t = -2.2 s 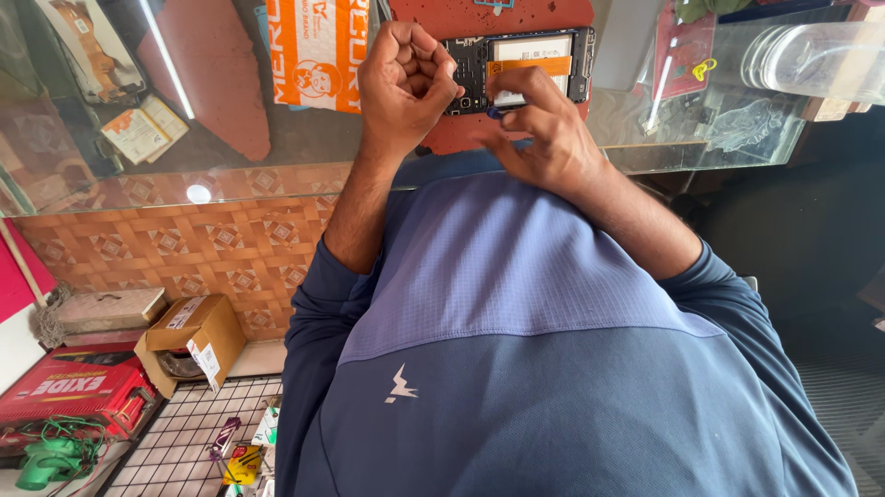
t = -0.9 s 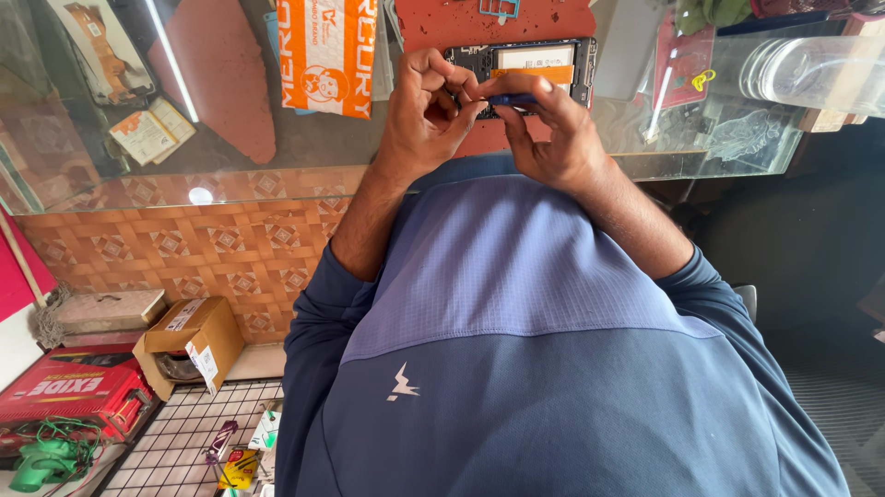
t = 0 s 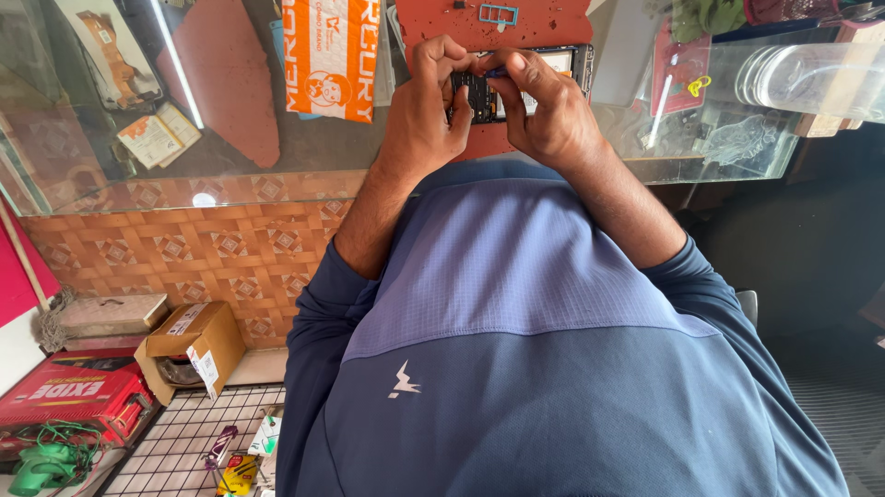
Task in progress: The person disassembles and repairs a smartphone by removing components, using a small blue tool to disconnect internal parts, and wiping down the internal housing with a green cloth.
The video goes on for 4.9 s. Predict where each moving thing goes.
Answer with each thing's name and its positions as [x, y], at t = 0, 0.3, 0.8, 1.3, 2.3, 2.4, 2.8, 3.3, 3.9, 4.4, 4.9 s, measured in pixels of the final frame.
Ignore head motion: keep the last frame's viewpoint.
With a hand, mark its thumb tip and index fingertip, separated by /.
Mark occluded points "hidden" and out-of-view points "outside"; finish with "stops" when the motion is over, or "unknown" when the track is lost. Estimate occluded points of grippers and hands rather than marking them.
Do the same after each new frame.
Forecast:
blue precision screwdriver: [496, 70] [491, 66] [490, 70] [497, 71] [502, 75] [498, 75] [492, 76] [497, 73] [549, 44] [572, 55] [551, 82]
left hand: [466, 87]/[452, 47] [465, 94]/[448, 45] [447, 83]/[428, 41] [476, 136]/[443, 41] [480, 131]/[446, 46] [481, 132]/[446, 47] [478, 131]/[450, 46] [461, 87]/[443, 26] [453, 6]/[439, 12] [450, 46]/[438, 32] [485, 87]/[454, 60]
right hand: [499, 78]/[514, 46] [492, 80]/[514, 56] [474, 87]/[499, 54] [492, 76]/[509, 58] [492, 84]/[512, 62] [490, 86]/[512, 64] [486, 88]/[502, 69] [484, 92]/[512, 66] [526, 54]/[577, 31] [543, 70]/[627, 43] [516, 92]/[608, 68]

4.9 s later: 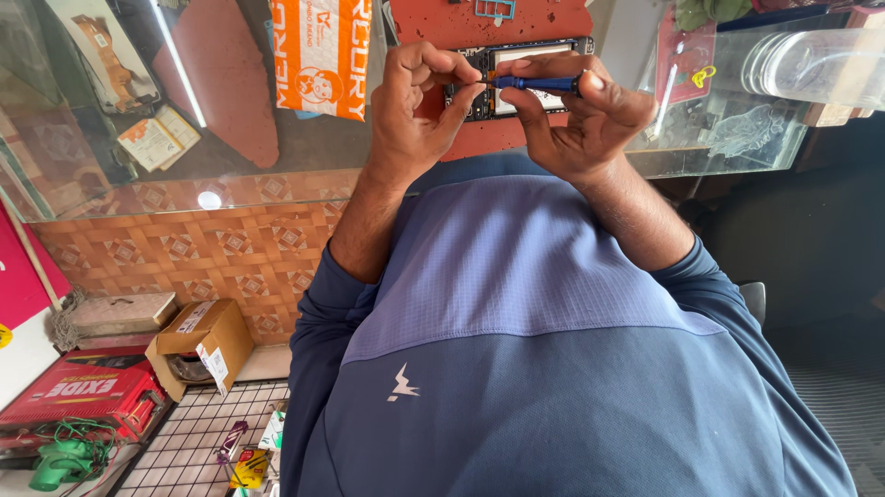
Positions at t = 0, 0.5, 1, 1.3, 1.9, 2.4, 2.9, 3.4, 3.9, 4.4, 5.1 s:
blue precision screwdriver: [539, 83] [471, 68] [455, 49] [444, 50] [439, 48] [449, 55] [443, 51] [578, 1] [686, 36] [624, 52] [530, 105]
left hand: [476, 86]/[444, 60] [453, 70]/[431, 43] [425, 71]/[424, 32] [473, 119]/[416, 36] [475, 121]/[412, 35] [475, 124]/[420, 39] [465, 112]/[419, 36] [439, 63]/[428, 30] outside/[460, 1] outside/[462, 8] [467, 115]/[428, 90]
right hand: [506, 92]/[596, 68] [470, 73]/[478, 52] [458, 58]/[468, 35] [445, 67]/[458, 41] [439, 67]/[446, 33] [437, 72]/[454, 32] [445, 58]/[445, 32] [547, 1]/outside [645, 36]/[757, 19] [590, 62]/[683, 35] [505, 124]/[580, 93]

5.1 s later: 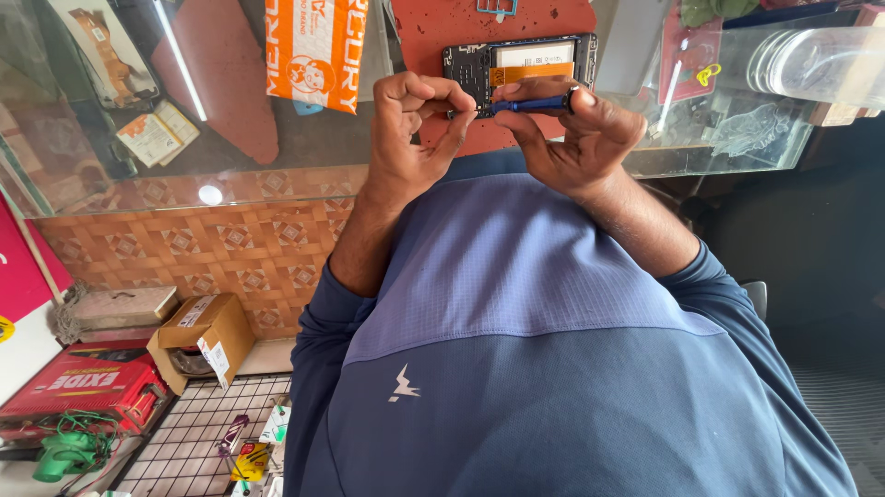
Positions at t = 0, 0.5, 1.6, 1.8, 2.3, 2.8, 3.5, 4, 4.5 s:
blue precision screwdriver: [532, 104] [493, 113] [449, 90] [447, 97] [439, 104] [447, 97] [452, 95] [692, 40] [630, 85]
left hand: [468, 113]/[429, 86] [463, 108]/[426, 81] [437, 109]/[416, 70] [461, 130]/[411, 55] [460, 113]/[410, 39] [463, 114]/[404, 34] [456, 119]/[401, 28] [545, 12]/[537, 5] [567, 8]/[555, 9]
right hand: [506, 122]/[584, 92] [485, 125]/[523, 111] [439, 107]/[454, 78] [448, 105]/[453, 87] [439, 115]/[445, 93] [440, 110]/[453, 85] [449, 109]/[453, 89] [656, 43]/[762, 33] [616, 91]/[648, 36]

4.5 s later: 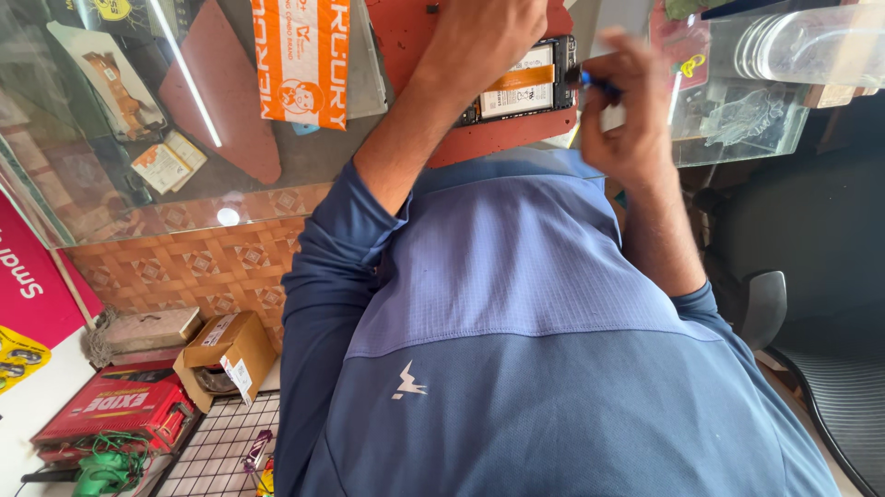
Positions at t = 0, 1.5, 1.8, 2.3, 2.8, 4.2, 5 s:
blue precision screwdriver: [595, 83] [485, 120] [467, 124] [435, 115] [429, 111] [426, 129] [434, 120]
left hand: [534, 11]/[523, 13] [450, 123]/[408, 95] [447, 123]/[406, 97] [439, 126]/[402, 94] [411, 135]/[397, 100] [449, 120]/[388, 59] [450, 125]/[388, 58]
right hand: [584, 90]/[605, 34] [461, 131]/[515, 113] [458, 139]/[480, 123] [452, 120]/[438, 109] [443, 122]/[436, 108] [425, 136]/[428, 134] [431, 147]/[434, 135]

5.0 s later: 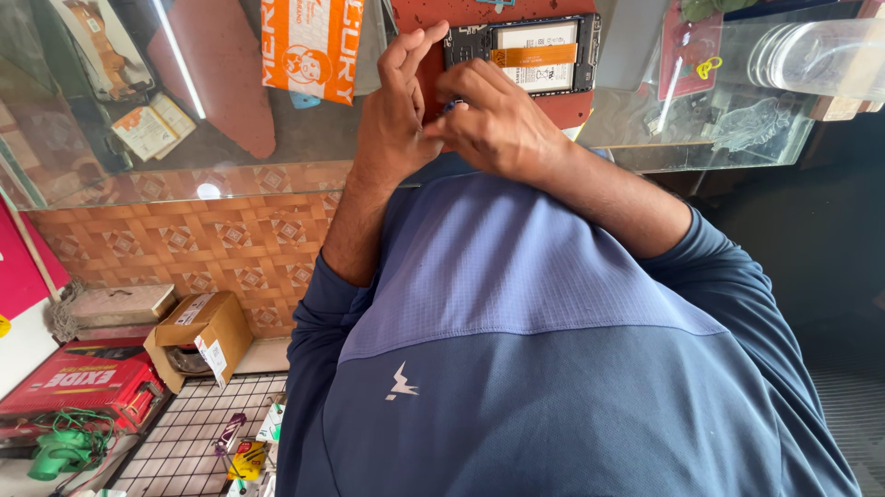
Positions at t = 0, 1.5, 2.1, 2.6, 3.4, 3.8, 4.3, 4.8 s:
blue precision screwdriver: [455, 106] [584, 50] [614, 56] [593, 69] [565, 107] [559, 107] [526, 57] [505, 22]
left hand: [467, 113]/[410, 37] outside outside unknown
right hand: [448, 135]/[455, 122] [555, 63]/[632, 46] [585, 68]/[666, 53] [566, 77]/[641, 65] [526, 108]/[623, 111] [519, 105]/[612, 109] [511, 60]/[559, 54] [507, 36]/[531, 12]

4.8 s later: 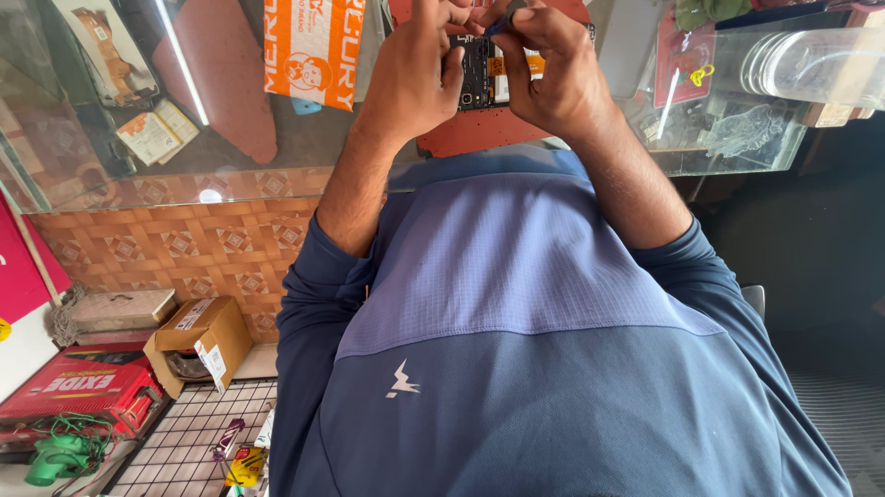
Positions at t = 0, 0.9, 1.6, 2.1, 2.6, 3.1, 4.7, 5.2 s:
blue precision screwdriver: [503, 21] [501, 32] [498, 22] [503, 26] [495, 29] [597, 1] [667, 58] hidden
left hand: [464, 49]/[457, 0] [460, 62]/[459, 10] [433, 8]/outside [437, 11]/outside [442, 12]/outside [447, 10]/outside [493, 111]/[481, 29] [493, 110]/[477, 33]
right hand: [506, 35]/[529, 10] [484, 41]/[522, 18] [483, 47]/[514, 19] [481, 44]/[520, 17] [482, 52]/[508, 24] [566, 2]/outside [653, 68]/[665, 68] unknown

